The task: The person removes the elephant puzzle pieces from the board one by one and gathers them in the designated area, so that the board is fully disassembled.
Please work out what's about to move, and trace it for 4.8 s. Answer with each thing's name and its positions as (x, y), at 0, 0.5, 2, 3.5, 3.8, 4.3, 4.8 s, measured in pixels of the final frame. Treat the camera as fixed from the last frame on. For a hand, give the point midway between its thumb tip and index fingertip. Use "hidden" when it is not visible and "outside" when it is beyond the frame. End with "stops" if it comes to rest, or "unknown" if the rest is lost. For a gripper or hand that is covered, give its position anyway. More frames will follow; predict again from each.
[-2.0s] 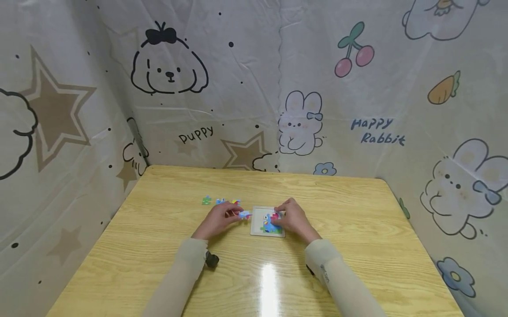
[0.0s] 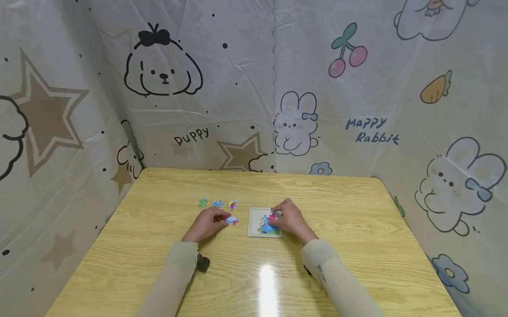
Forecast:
blue puzzle piece with elephant eye: (265, 219) (265, 219) (266, 219) (252, 212) (242, 211) (223, 213) (216, 216)
left hand: (229, 218) (231, 215) (266, 219) (251, 209) (241, 208) (224, 210) (216, 213)

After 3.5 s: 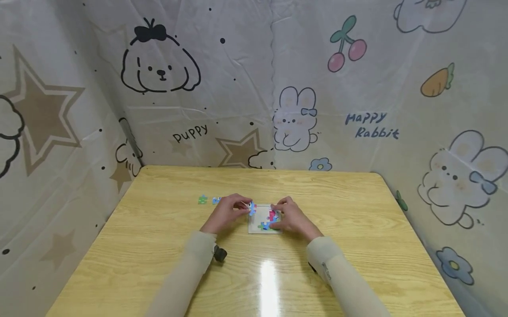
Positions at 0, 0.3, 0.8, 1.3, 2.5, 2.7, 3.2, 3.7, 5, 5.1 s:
blue puzzle piece with elephant eye: (252, 209) (242, 208) (223, 210) (216, 213) stops
left hand: (251, 206) (241, 205) (223, 207) (216, 210) (215, 211) (215, 212) (215, 212) (215, 212) (263, 221) (264, 222)

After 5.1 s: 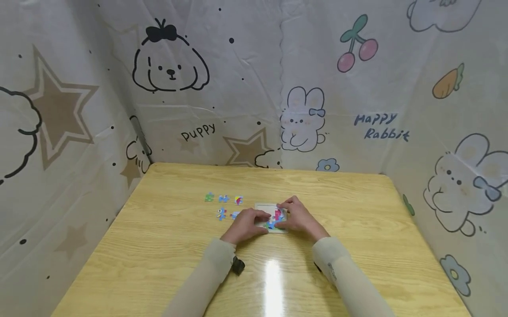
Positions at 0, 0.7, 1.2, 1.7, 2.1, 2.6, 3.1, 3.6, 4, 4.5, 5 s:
blue puzzle piece with green tab: (270, 225) (270, 225) (270, 224) (271, 225) (270, 224) (267, 222) (257, 218) (235, 212) (219, 209) (208, 210) (207, 212)
left hand: (269, 221) (270, 221) (270, 221) (271, 222) (270, 220) (265, 218) (255, 215) (234, 210) (218, 208) (207, 208) (206, 209)

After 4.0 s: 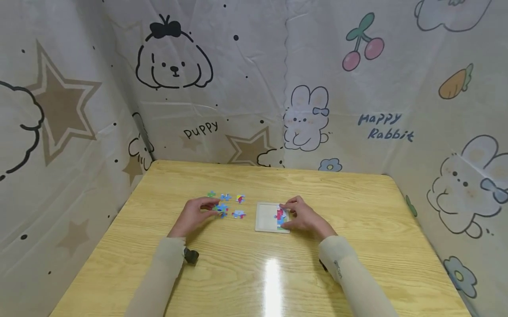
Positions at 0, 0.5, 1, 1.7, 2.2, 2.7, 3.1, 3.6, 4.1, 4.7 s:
blue puzzle piece with green tab: (221, 208) (210, 209) stops
left hand: (220, 206) (209, 207) (208, 207) (209, 208) (209, 207) (209, 207) (211, 206) (235, 202) (264, 207) (277, 210)

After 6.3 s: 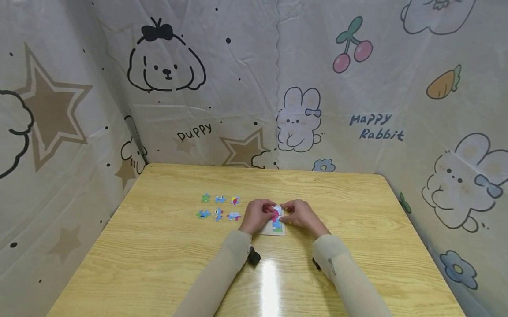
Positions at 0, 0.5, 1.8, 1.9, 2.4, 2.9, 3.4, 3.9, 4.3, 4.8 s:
pale blue and pink corner puzzle piece: (278, 210) (277, 211) (245, 225) (240, 226) (232, 231) stops
left hand: (275, 208) (274, 208) (244, 222) (239, 223) (231, 227) (230, 230) (230, 230) (230, 230) (240, 221) (268, 215)

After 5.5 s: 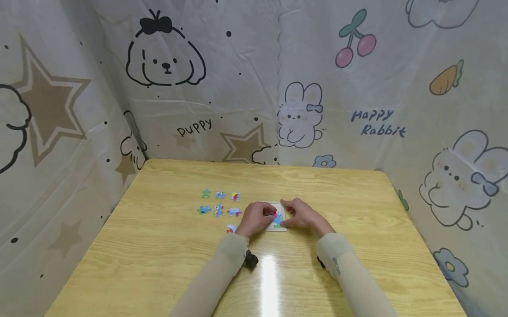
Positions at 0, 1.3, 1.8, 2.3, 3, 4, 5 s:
magenta and blue puzzle piece: (277, 215) (276, 215) (272, 211) (263, 213) (238, 219) (215, 225) (218, 229)
left hand: (275, 212) (276, 211) (272, 209) (263, 210) (239, 217) (215, 223) (222, 220)

